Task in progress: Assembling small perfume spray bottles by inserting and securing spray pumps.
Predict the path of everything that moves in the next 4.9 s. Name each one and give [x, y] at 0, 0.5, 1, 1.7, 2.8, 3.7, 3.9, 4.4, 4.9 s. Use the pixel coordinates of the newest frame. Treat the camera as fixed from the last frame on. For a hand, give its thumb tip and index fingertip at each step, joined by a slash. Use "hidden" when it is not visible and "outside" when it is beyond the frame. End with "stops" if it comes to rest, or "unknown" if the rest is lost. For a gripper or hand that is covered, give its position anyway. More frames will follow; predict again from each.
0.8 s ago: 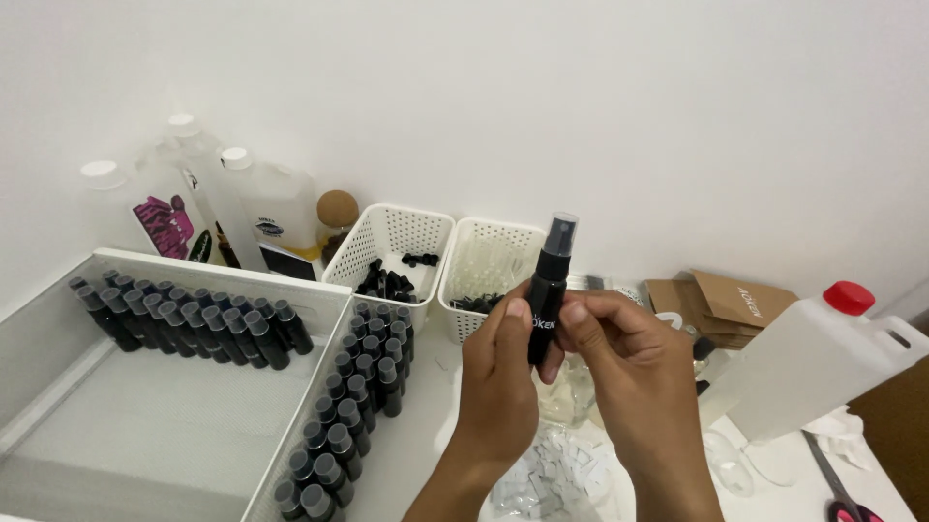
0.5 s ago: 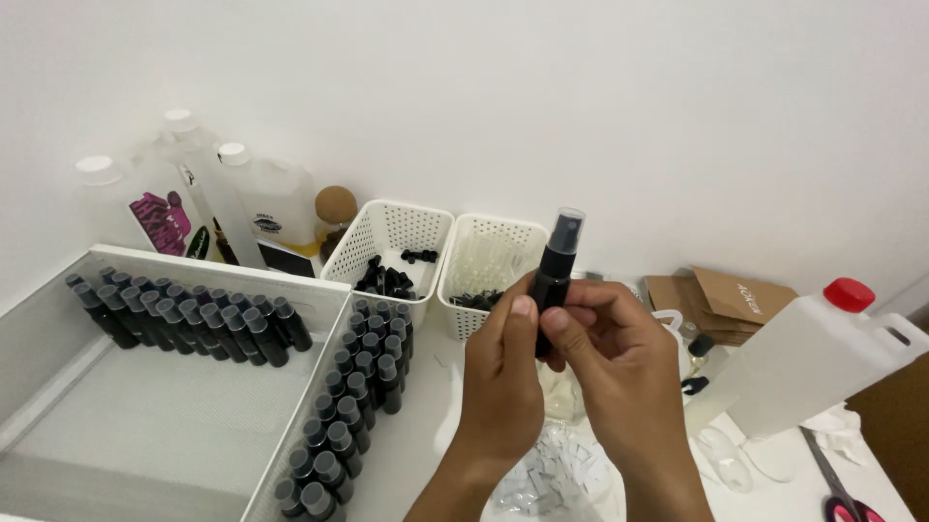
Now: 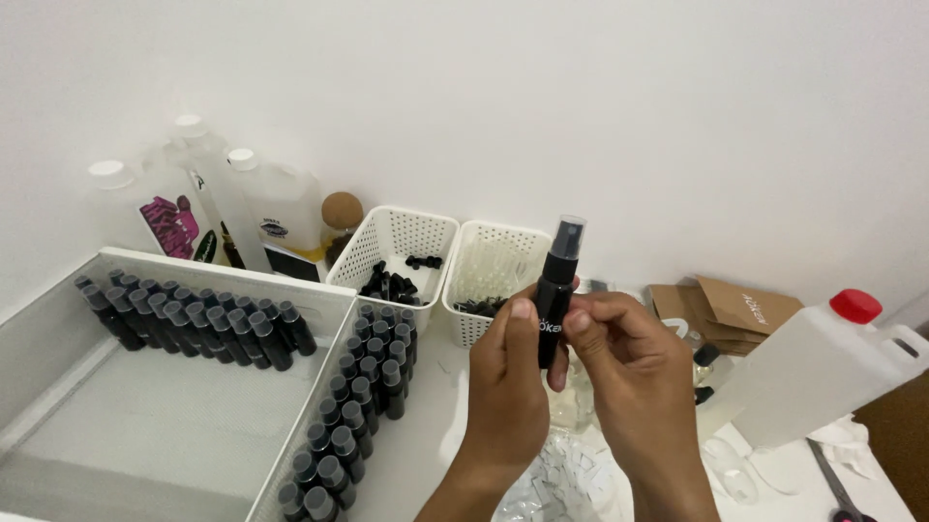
black spray bottle with white logo: [556, 293] [551, 284] [562, 285] [458, 314] hidden hidden hidden [291, 345] [291, 345]
plain black spray bottle: [392, 390] [392, 390] [392, 390] [392, 390] [392, 390] [392, 390] [392, 390] [407, 395] [421, 400]
left hand: [522, 302]/[577, 293] [524, 295]/[571, 280] [529, 300]/[574, 288] [500, 332]/[475, 270] [276, 324]/[285, 313] [296, 344]/[301, 327] [357, 389]/[361, 377] [375, 384]/[384, 385] [396, 373]/[409, 376]
right hand: [568, 311]/[565, 327] [559, 316]/[556, 303] [580, 311]/[570, 299] [544, 365]/[561, 281] [651, 330]/[634, 295] [658, 337]/[643, 309] [689, 358]/[679, 364] [618, 441]/[611, 445] [595, 500]/[603, 499]

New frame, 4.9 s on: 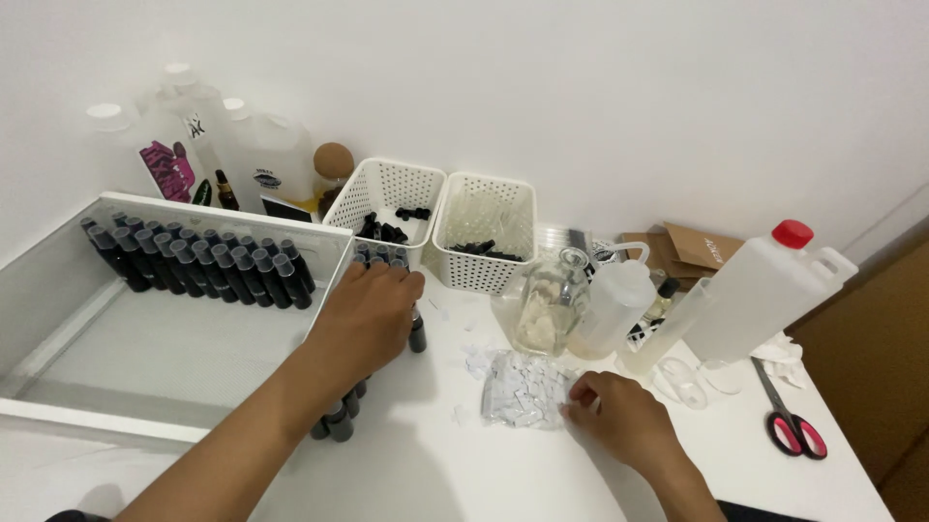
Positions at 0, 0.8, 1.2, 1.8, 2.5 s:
plain black spray bottle: [417, 326] [433, 340] hidden hidden [436, 311]
small white sticker label: hidden [591, 386] [574, 330] [537, 251] [560, 246]
left hand: [393, 304]/[405, 307] [418, 322]/[432, 313] [516, 311]/[516, 318] [523, 241]/[531, 250] [551, 250]/[561, 235]
right hand: [570, 409]/[577, 410] [603, 387]/[605, 396] [585, 335]/[588, 338] [555, 256]/[550, 251] [572, 245]/[566, 247]

